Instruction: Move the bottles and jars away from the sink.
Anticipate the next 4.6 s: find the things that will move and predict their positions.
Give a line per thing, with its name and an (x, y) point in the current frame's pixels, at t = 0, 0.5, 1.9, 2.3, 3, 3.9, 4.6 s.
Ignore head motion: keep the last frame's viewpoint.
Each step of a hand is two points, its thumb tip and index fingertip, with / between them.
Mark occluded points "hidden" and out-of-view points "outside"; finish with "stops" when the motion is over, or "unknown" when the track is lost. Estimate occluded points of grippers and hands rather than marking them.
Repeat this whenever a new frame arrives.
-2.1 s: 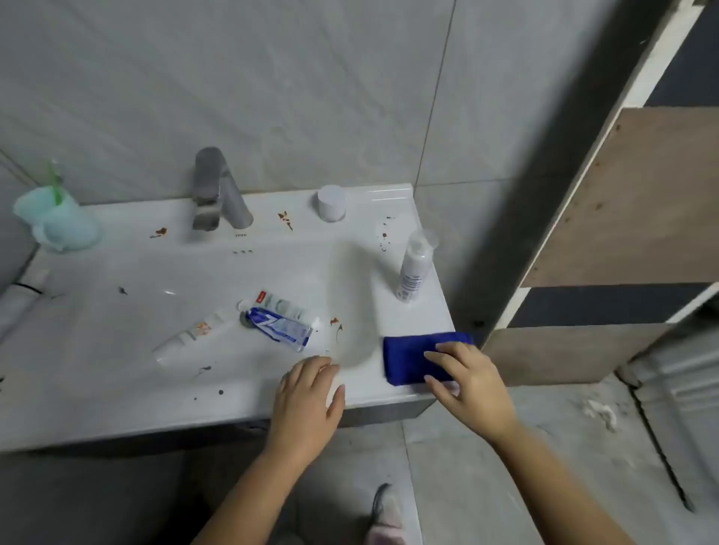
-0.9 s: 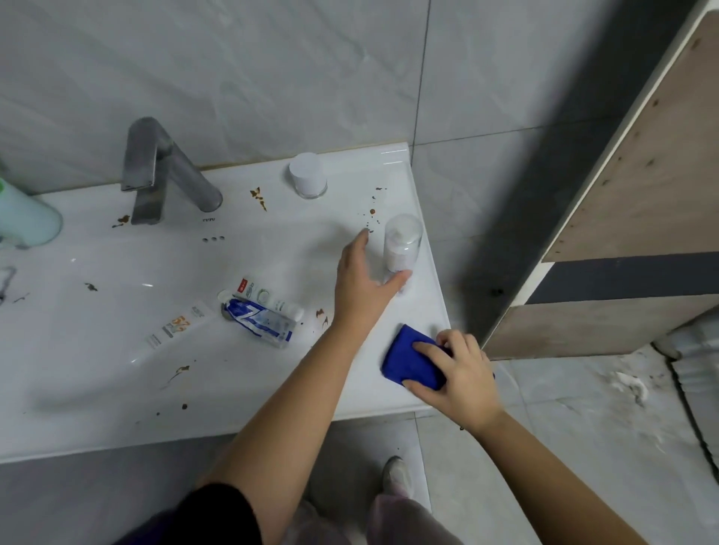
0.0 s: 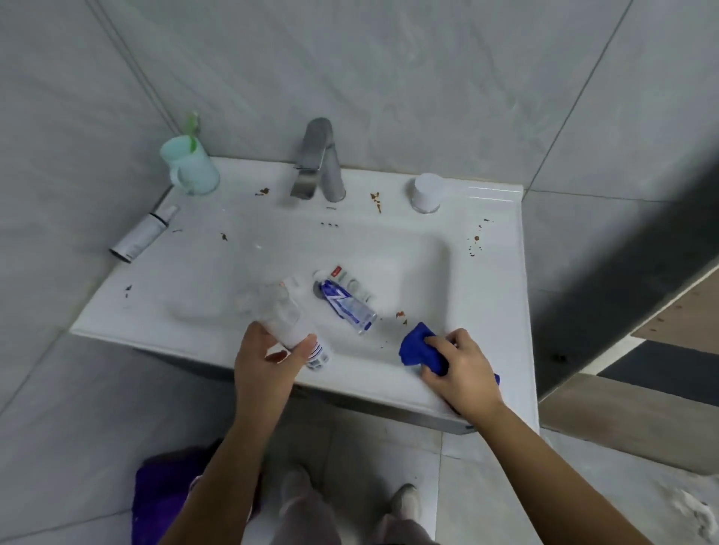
blue cloth: (425, 349) (249, 311) (338, 337) (472, 311) (482, 222) (388, 249) (358, 228)
white spray bottle with clear cap: (292, 327) (87, 325) (75, 306) stops
small white jar: (427, 192) (427, 192) (427, 192) (427, 192) (425, 190) (277, 242) (280, 185)
left hand: (312, 340)/(289, 322) (100, 328)/(71, 317) (228, 340)/(219, 318) (364, 293)/(359, 272) (438, 198)/(421, 173) (297, 245)/(269, 227) (291, 191)/(278, 172)
right hand: (424, 371)/(426, 344) (246, 325)/(247, 296) (329, 345)/(342, 319) (462, 315)/(473, 295) (476, 217)/(489, 205) (380, 249)/(385, 234) (349, 227)/(362, 216)

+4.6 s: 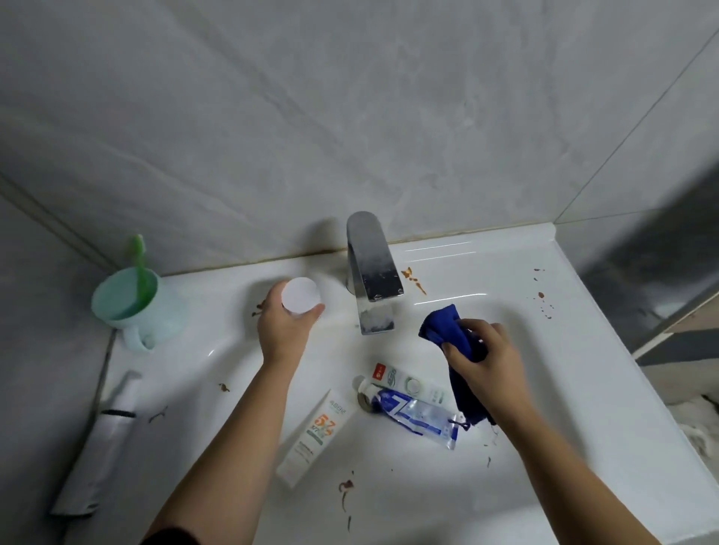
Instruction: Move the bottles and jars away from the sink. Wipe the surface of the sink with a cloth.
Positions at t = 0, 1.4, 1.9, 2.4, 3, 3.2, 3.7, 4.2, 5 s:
blue cloth: (455, 343) (630, 471) (493, 530) outside outside outside outside outside (557, 504)
left hand: (323, 304)/(291, 281) outside/(522, 523) outside outside outside outside outside outside outside
right hand: (443, 345)/(451, 324) (627, 498)/(636, 473) outside/(493, 518) outside outside outside outside outside (552, 509)/(556, 491)

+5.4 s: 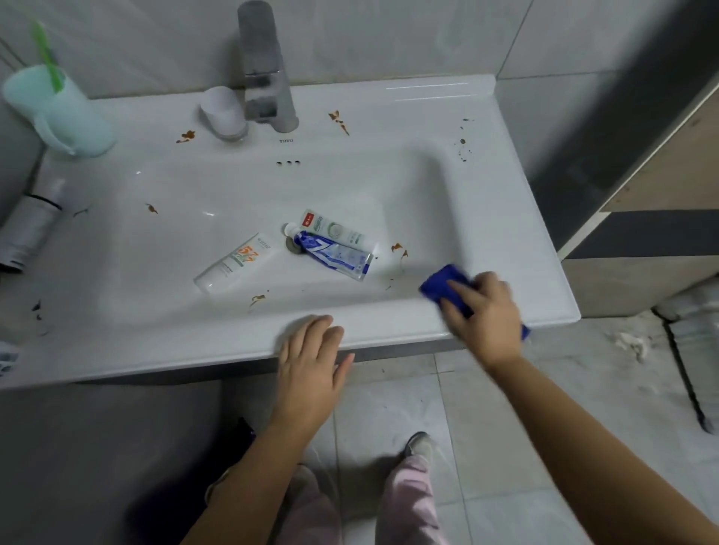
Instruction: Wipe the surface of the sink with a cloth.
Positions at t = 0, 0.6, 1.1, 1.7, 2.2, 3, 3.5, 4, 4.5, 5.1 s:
blue cloth: (453, 290) (524, 249) (498, 241) (474, 251) (495, 203) (462, 116) (475, 98) (479, 101) (471, 122) (390, 115)
left hand: (348, 351)/(338, 335) (448, 317)/(432, 306) (473, 299)/(457, 286) (470, 300)/(452, 289) (471, 299)/(452, 290) (423, 139)/(413, 132) (424, 141)/(415, 132) (424, 140)/(413, 131) (424, 140)/(413, 130) (337, 176)/(314, 150)
right hand: (445, 300)/(452, 284) (519, 263)/(527, 245) (502, 252)/(497, 238) (477, 260)/(466, 245) (497, 211)/(494, 197) (458, 123)/(464, 115) (474, 105)/(482, 97) (477, 113)/(484, 102) (472, 127)/(475, 122) (394, 125)/(393, 109)

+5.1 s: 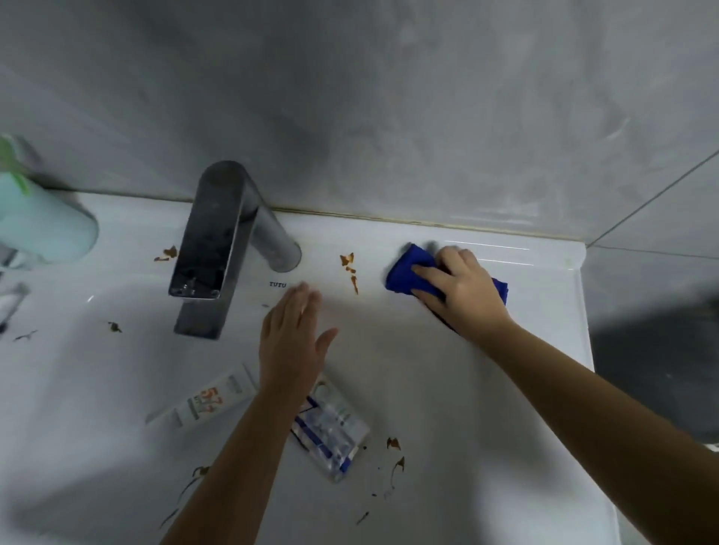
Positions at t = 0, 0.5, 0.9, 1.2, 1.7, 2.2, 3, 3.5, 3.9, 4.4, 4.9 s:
blue cloth: (418, 273) (372, 290) (398, 268) (322, 245) (358, 259) (364, 293) (326, 251) (317, 230) (325, 257) (302, 313) (312, 267)
left hand: (332, 336)/(311, 298) (311, 349)/(297, 325) (302, 356)/(292, 333) (303, 353)/(291, 328) (300, 353)/(291, 328) (308, 367)/(298, 334) (318, 343)/(308, 309) (324, 339)/(314, 298) (316, 364)/(307, 330) (306, 391)/(298, 354) (321, 352)/(313, 319)
right hand: (421, 288)/(424, 266) (377, 305)/(374, 279) (392, 281)/(403, 264) (321, 258)/(328, 240) (354, 270)/(363, 251) (361, 308)/(360, 281) (328, 261)/(324, 237) (318, 242)/(314, 216) (324, 268)/(326, 245) (316, 327)/(293, 306) (310, 274)/(316, 252)

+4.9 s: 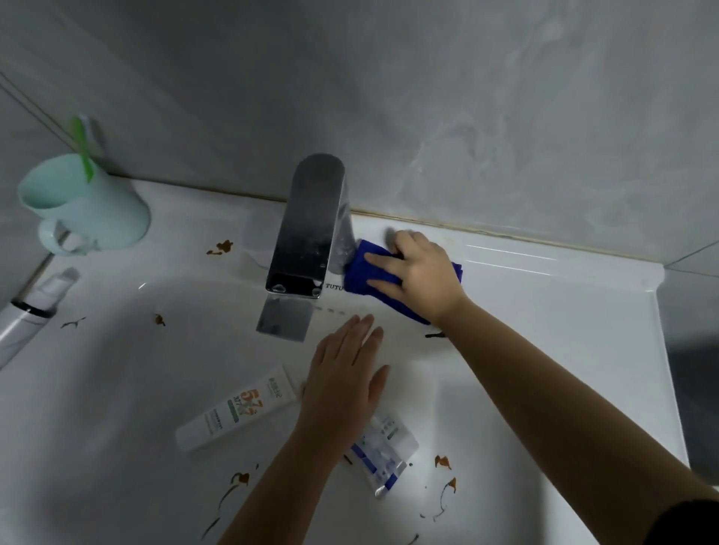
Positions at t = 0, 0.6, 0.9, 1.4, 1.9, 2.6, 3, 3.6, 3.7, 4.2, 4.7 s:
blue cloth: (373, 271) (426, 239) (452, 243) (544, 260) (416, 264) (571, 265) (590, 288) (636, 326) (629, 338) (625, 273) (436, 264)
left hand: (386, 361)/(377, 326) (402, 334)/(393, 295) (395, 326)/(387, 297) (392, 338)/(386, 306) (381, 354)/(376, 321) (443, 324)/(428, 300) (507, 338)/(494, 305) (508, 334)/(495, 307) (508, 330)/(496, 307) (473, 336)/(459, 305) (424, 351)/(408, 323)
right hand: (373, 278)/(377, 255) (417, 254)/(434, 226) (443, 253)/(456, 229) (532, 264)/(551, 245) (409, 278)/(418, 261) (562, 277)/(584, 252) (587, 301)/(589, 281) (626, 332)/(643, 316) (621, 346)/(636, 327) (616, 284)/(635, 267) (437, 277)/(436, 255)

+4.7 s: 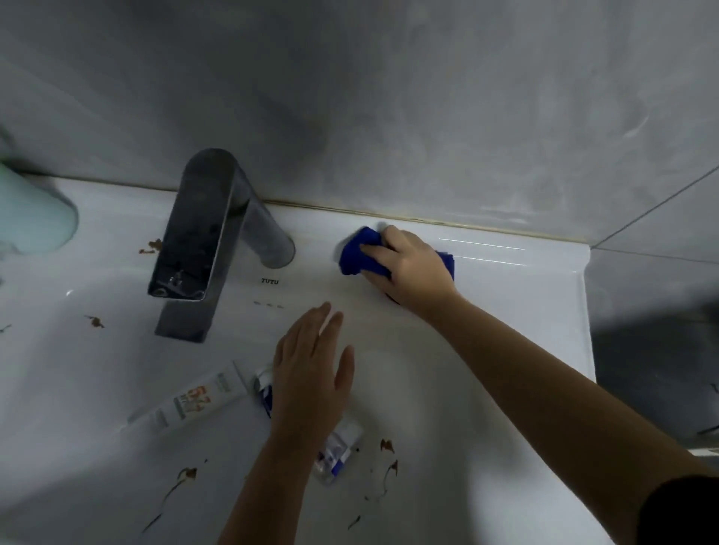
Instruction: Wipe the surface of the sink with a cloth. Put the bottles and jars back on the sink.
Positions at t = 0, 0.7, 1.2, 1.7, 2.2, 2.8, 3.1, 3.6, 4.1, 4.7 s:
blue cloth: (366, 254) (362, 232) (536, 339) (491, 383) (498, 418) outside outside outside outside outside
left hand: (347, 343)/(336, 316) (343, 352)/(333, 325) (413, 335)/(410, 306) (412, 366)/(398, 334) (413, 531)/(404, 483) outside outside outside outside outside
right hand: (366, 268)/(367, 245) (368, 255)/(367, 228) (532, 348)/(542, 327) (492, 397)/(486, 365) (499, 439)/(498, 404) outside outside outside outside outside

